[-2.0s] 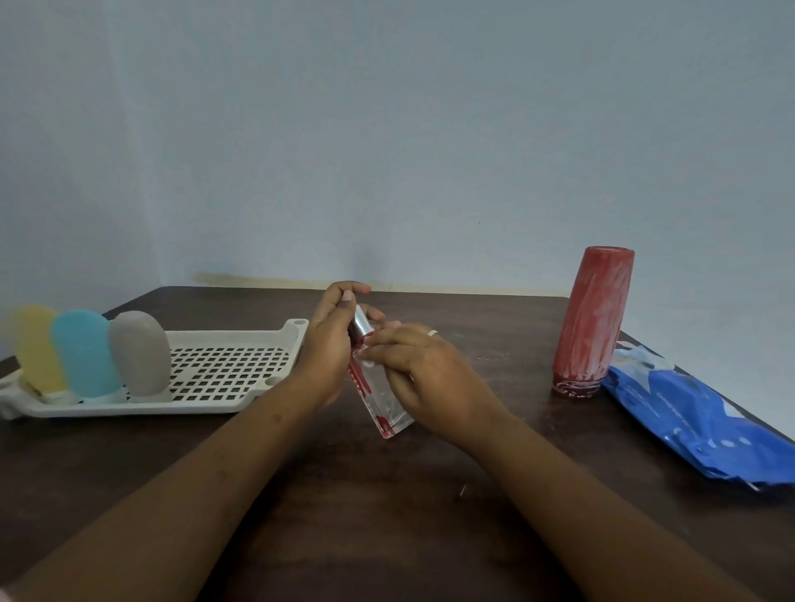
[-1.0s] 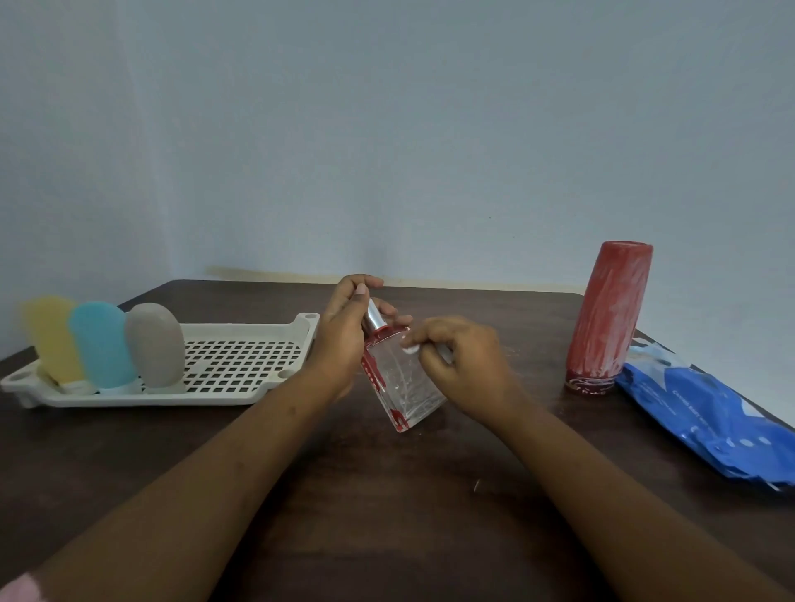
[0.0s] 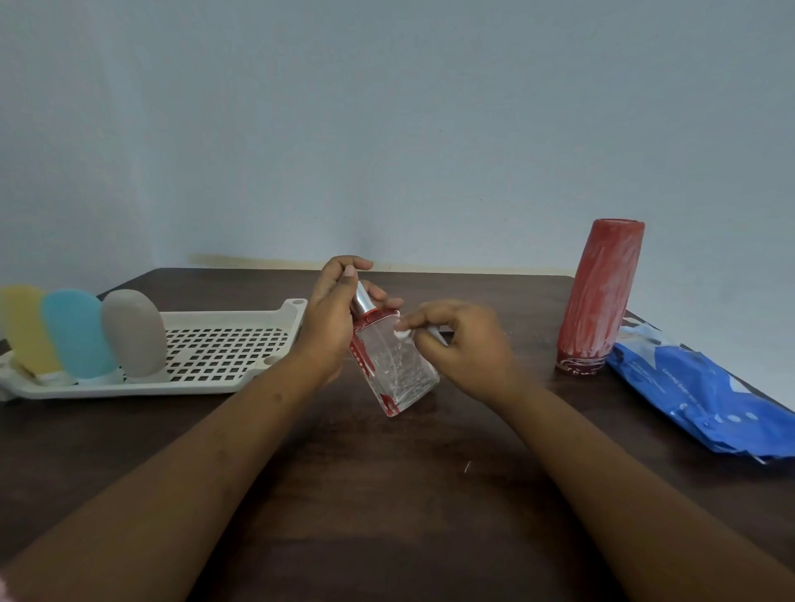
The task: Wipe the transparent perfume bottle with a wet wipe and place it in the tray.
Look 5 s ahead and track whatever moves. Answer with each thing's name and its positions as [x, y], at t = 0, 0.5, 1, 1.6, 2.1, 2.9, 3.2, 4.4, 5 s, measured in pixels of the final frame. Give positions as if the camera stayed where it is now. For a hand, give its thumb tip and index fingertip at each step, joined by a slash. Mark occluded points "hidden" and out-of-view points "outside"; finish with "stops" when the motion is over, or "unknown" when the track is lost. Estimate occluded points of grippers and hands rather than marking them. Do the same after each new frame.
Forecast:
white wet wipe: [405, 334] [434, 332] [409, 338] [420, 336] [372, 345] [389, 345] [400, 365] [391, 355] [398, 372]
right hand: [411, 327]/[395, 324] [423, 326]/[409, 323] [397, 334]/[383, 332] [413, 331]/[397, 332] [385, 336]/[367, 334] [397, 340]/[381, 339] [379, 362]/[363, 361] [399, 354]/[381, 356] [389, 373]/[367, 376]

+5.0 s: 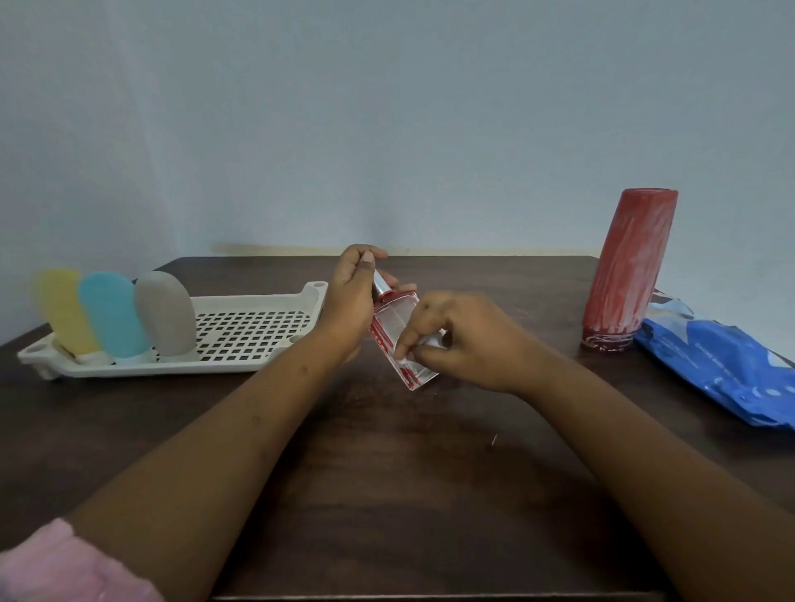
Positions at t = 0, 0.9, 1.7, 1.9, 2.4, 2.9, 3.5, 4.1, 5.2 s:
clear glass perfume bottle: [397, 333] [404, 333] [410, 332] [411, 332] [423, 331] [419, 313] [389, 337] [405, 343] [395, 350]
white wet wipe: [422, 348] [438, 339] [472, 354] [479, 358] [466, 326] [459, 290] [410, 311] [437, 290] [415, 340]
left hand: [366, 252]/[387, 255] [368, 250]/[391, 252] [369, 251]/[389, 251] [369, 251]/[388, 251] [406, 236]/[404, 231] [394, 244]/[371, 210] [370, 226]/[401, 255] [391, 237]/[421, 255] [393, 236]/[422, 257]
right hand: [413, 349]/[391, 352] [422, 345]/[414, 346] [456, 345]/[446, 349] [467, 338]/[458, 342] [458, 305]/[449, 303] [451, 285]/[452, 276] [393, 311]/[395, 301] [424, 283]/[421, 276] [395, 338]/[377, 339]

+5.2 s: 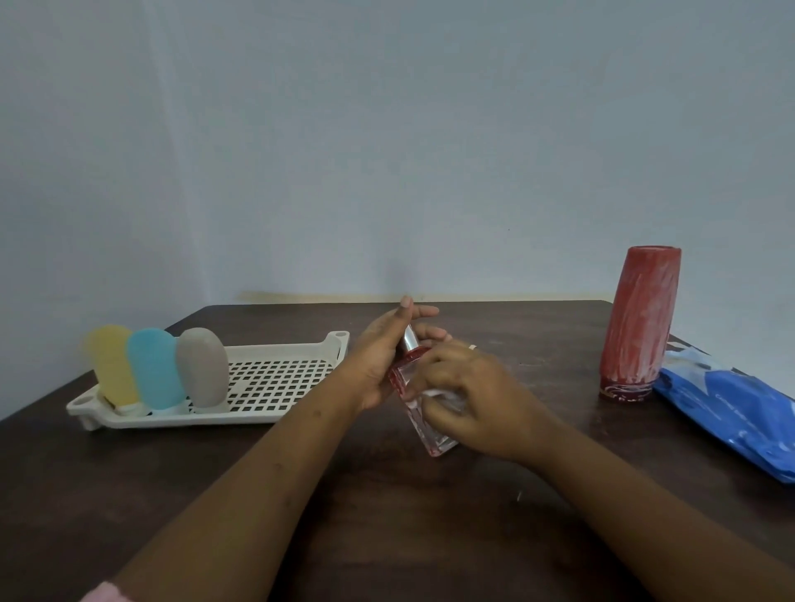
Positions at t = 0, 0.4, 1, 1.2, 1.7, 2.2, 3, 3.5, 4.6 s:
clear glass perfume bottle: [416, 403] [417, 412] [433, 400] [433, 399] [432, 398] [426, 398] [426, 397] [426, 396] [419, 387]
white wet wipe: [437, 396] [396, 380] [466, 360] [470, 361] [471, 362] [469, 388] [503, 423] [496, 412] [456, 430]
left hand: [413, 295]/[440, 312] [416, 296]/[443, 318] [413, 302]/[439, 320] [411, 300]/[439, 319] [408, 300]/[436, 320] [399, 302]/[428, 323] [401, 303]/[427, 324] [399, 303]/[425, 327] [400, 305]/[425, 332]
right hand: [418, 395]/[400, 395] [405, 375]/[383, 362] [445, 347]/[441, 348] [452, 347]/[449, 349] [448, 350]/[450, 356] [453, 372]/[452, 370] [476, 415]/[475, 406] [464, 401]/[469, 393] [436, 455]/[419, 448]

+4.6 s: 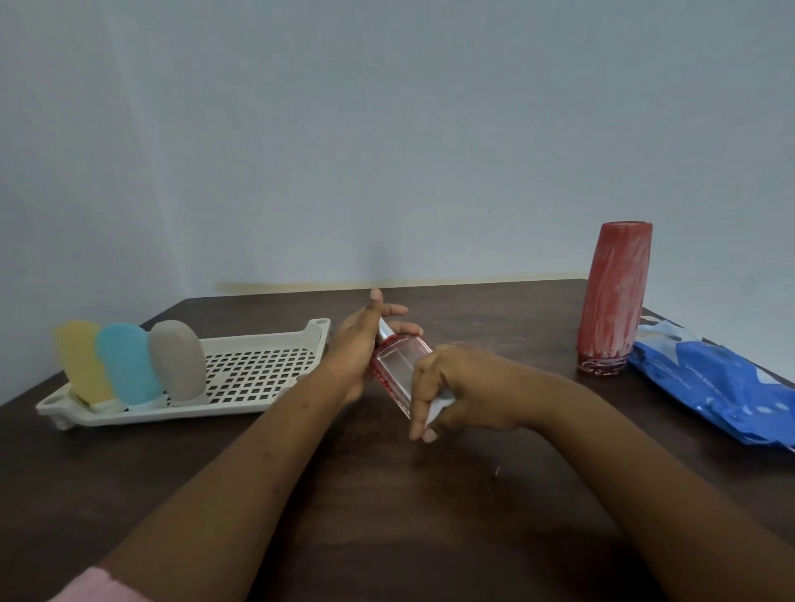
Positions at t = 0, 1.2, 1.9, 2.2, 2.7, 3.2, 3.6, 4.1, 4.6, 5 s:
clear glass perfume bottle: [401, 369] [435, 385] [437, 383] [443, 374] [439, 373] [438, 376] [439, 372] [439, 373] [427, 362] [416, 311]
white wet wipe: [437, 407] [438, 339] [442, 329] [462, 319] [473, 333] [450, 324] [475, 345] [501, 392] [483, 373] [482, 320]
left hand: [380, 288]/[406, 313] [401, 274]/[433, 283] [402, 274]/[436, 281] [403, 276]/[434, 281] [395, 278]/[427, 291] [398, 278]/[429, 289] [398, 277]/[428, 288] [403, 277]/[425, 294] [374, 285]/[396, 305] [345, 274]/[376, 281]
right hand: [418, 433]/[401, 426] [405, 345]/[405, 334] [410, 330]/[416, 326] [436, 312]/[445, 314] [446, 328]/[457, 330] [424, 323]/[425, 318] [451, 343]/[458, 342] [481, 387]/[482, 379] [473, 362]/[478, 356] [470, 311]/[476, 310]

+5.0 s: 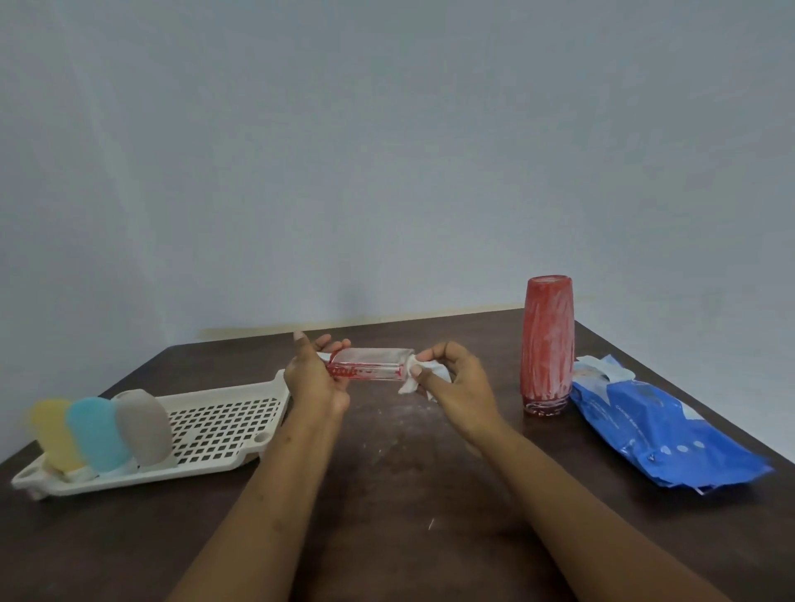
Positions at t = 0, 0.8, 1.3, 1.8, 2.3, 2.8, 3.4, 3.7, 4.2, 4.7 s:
clear glass perfume bottle: [370, 364] [368, 373] [375, 390] [414, 424] [382, 405] [375, 420] [350, 403] [353, 404] [359, 408] [242, 392]
white wet wipe: [424, 375] [428, 378] [430, 381] [440, 375] [440, 414] [405, 371] [390, 418] [417, 430] [418, 413] [373, 437]
left hand: [301, 334]/[331, 339] [303, 336]/[338, 342] [322, 322]/[353, 333] [389, 327]/[415, 343] [354, 310]/[384, 324] [393, 324]/[397, 347] [317, 315]/[338, 344] [309, 319]/[331, 347] [334, 309]/[348, 335] [267, 289]/[275, 312]
right hand: [413, 367]/[418, 366] [424, 363]/[427, 361] [420, 370]/[413, 366] [419, 360]/[422, 363] [418, 411]/[417, 412] [387, 364]/[394, 362] [373, 427]/[368, 420] [406, 441]/[402, 433] [405, 419]/[402, 415] [362, 445]/[358, 446]

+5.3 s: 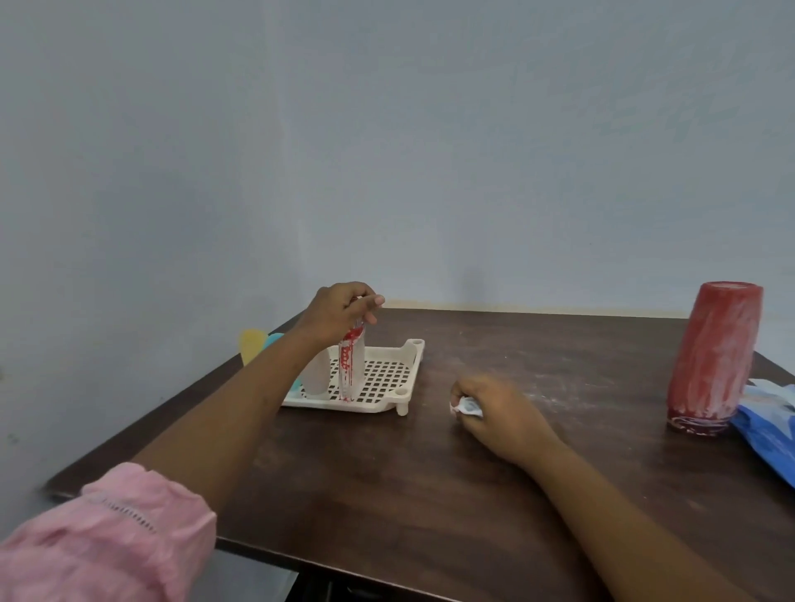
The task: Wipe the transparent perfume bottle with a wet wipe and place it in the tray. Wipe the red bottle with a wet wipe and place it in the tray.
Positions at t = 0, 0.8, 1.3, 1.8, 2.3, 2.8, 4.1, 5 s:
white wet wipe: [467, 407] [468, 404] [472, 403] [472, 405] [506, 365] [613, 399] [655, 423] [593, 424]
tall red bottle: [714, 357] [714, 357] [714, 357] [714, 357] [714, 357] [714, 357] [633, 352] [502, 398]
left hand: [380, 294]/[379, 305] [381, 307]/[376, 314] [381, 307]/[374, 313] [377, 311]/[369, 317] [441, 286]/[440, 277] [663, 292]/[651, 284] [632, 238]/[654, 290] [445, 309]/[486, 340]
right hand: [456, 408]/[454, 408] [458, 402]/[450, 398] [462, 403]/[454, 399] [463, 405]/[454, 401] [513, 368]/[497, 364] [634, 430]/[601, 403] [659, 423]/[629, 405] [580, 427]/[570, 404]

